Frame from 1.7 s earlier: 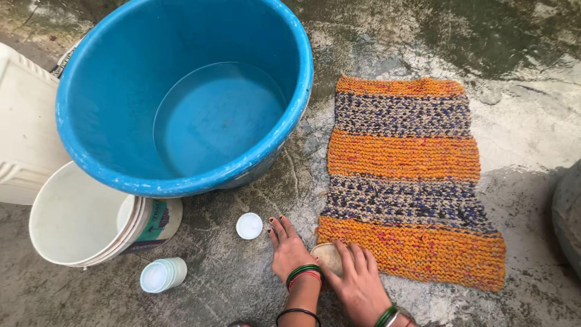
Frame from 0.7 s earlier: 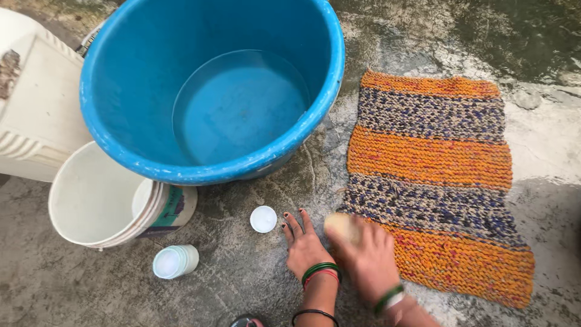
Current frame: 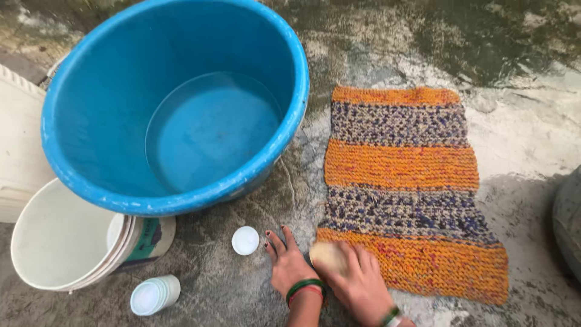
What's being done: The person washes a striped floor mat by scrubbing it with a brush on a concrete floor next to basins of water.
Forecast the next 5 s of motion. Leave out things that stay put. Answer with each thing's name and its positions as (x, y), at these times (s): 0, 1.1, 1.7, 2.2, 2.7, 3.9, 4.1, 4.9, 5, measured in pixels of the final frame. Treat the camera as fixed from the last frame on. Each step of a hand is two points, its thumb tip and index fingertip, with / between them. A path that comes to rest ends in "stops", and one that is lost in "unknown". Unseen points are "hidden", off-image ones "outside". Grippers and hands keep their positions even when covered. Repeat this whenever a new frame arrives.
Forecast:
beige oval scrub brush: (328, 258) (412, 235) (424, 224) (438, 234) (358, 218) (330, 244) (322, 239) (331, 258) (343, 233)
left hand: (293, 261)/(281, 224) (280, 264)/(276, 223) (279, 259)/(272, 226) (283, 264)/(277, 225) (294, 269)/(277, 227) (289, 264)/(278, 226) stops
right hand: (333, 267)/(322, 246) (395, 241)/(417, 237) (411, 235)/(431, 229) (414, 243)/(431, 229) (349, 239)/(351, 223) (333, 263)/(325, 250) (330, 261)/(321, 246) (339, 268)/(338, 243) (338, 257)/(339, 234)

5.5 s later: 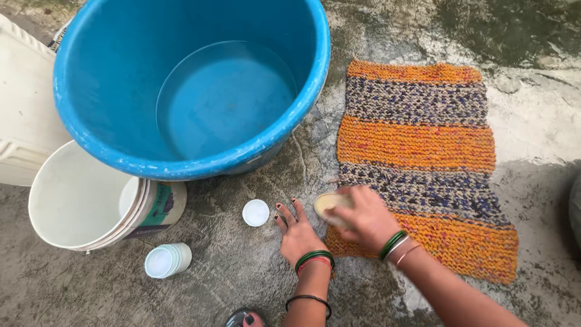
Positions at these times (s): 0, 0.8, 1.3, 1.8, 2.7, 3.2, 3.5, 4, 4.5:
beige oval scrub brush: (332, 207) (390, 223) (446, 229) (436, 218) (448, 196) (377, 199) (481, 184) (487, 188) (464, 169)
orange and navy striped knitted mat: (418, 166) (418, 166) (418, 166) (418, 166) (421, 174) (414, 185) stops
left hand: (296, 230)/(289, 200) (332, 223)/(351, 200) (337, 238)/(359, 207) (337, 232)/(361, 203) (337, 212)/(325, 211) (344, 236)/(350, 193) (343, 228)/(348, 195) (342, 222)/(347, 195) (343, 218)/(348, 194)
right hand: (344, 211)/(341, 197) (394, 235)/(413, 218) (449, 230)/(460, 234) (418, 233)/(440, 221) (434, 210)/(443, 186) (386, 209)/(397, 191) (460, 191)/(476, 185) (465, 197)/(481, 180) (440, 173)/(462, 164)

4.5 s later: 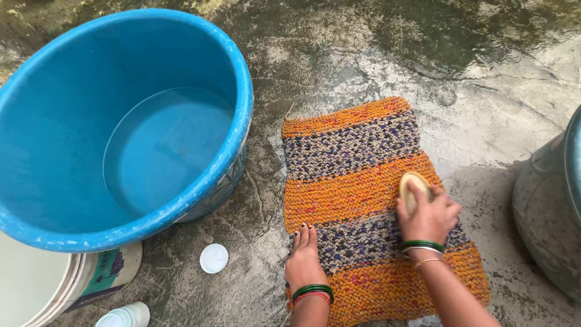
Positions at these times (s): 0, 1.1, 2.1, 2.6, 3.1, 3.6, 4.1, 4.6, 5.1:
beige oval scrub brush: (414, 191) (372, 175) (412, 167) (398, 177) (347, 206) (305, 219) (298, 186) (289, 210) (314, 181)
left hand: (303, 253)/(307, 226) (303, 238)/(301, 203) (307, 269)/(300, 228) (300, 274)/(299, 228) (295, 275)/(296, 231) (299, 276)/(296, 255) (290, 278)/(294, 260) (290, 274)/(297, 260) (291, 271)/(296, 257)
right hand: (392, 197)/(411, 187) (373, 195)/(356, 167) (405, 184)/(398, 168) (400, 184)/(390, 172) (353, 204)/(358, 194) (321, 224)/(298, 210) (312, 204)/(283, 196) (305, 211)/(276, 205) (328, 189)/(303, 182)

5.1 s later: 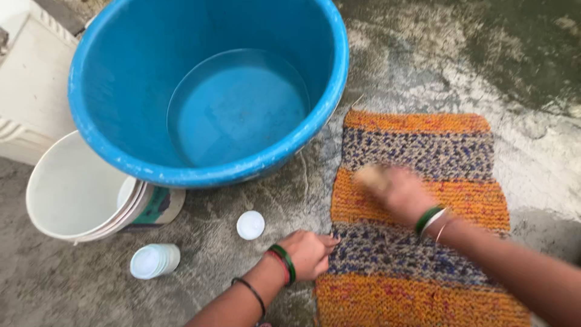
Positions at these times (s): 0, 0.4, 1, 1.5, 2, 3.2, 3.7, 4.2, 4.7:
beige oval scrub brush: (370, 179) (357, 215) (400, 181) (369, 202) (398, 196) (523, 246) (370, 216) (365, 221) (370, 236)
orange and navy striped knitted mat: (419, 223) (419, 223) (419, 223) (419, 223) (419, 223) (415, 252) (421, 249) stops
left hand: (325, 261)/(332, 249) (324, 264)/(324, 261) (327, 261)/(330, 256) (326, 262)/(331, 255) (327, 255)/(326, 254) (315, 263)/(296, 252) (345, 262)/(345, 194) (345, 261)/(341, 195) (344, 258)/(338, 193)
right hand: (383, 191)/(359, 177) (371, 221)/(350, 208) (404, 203)/(383, 179) (390, 202)/(358, 191) (398, 219)/(383, 192) (528, 220)/(537, 229) (389, 230)/(373, 203) (388, 228)/(373, 210) (390, 244)/(367, 226)

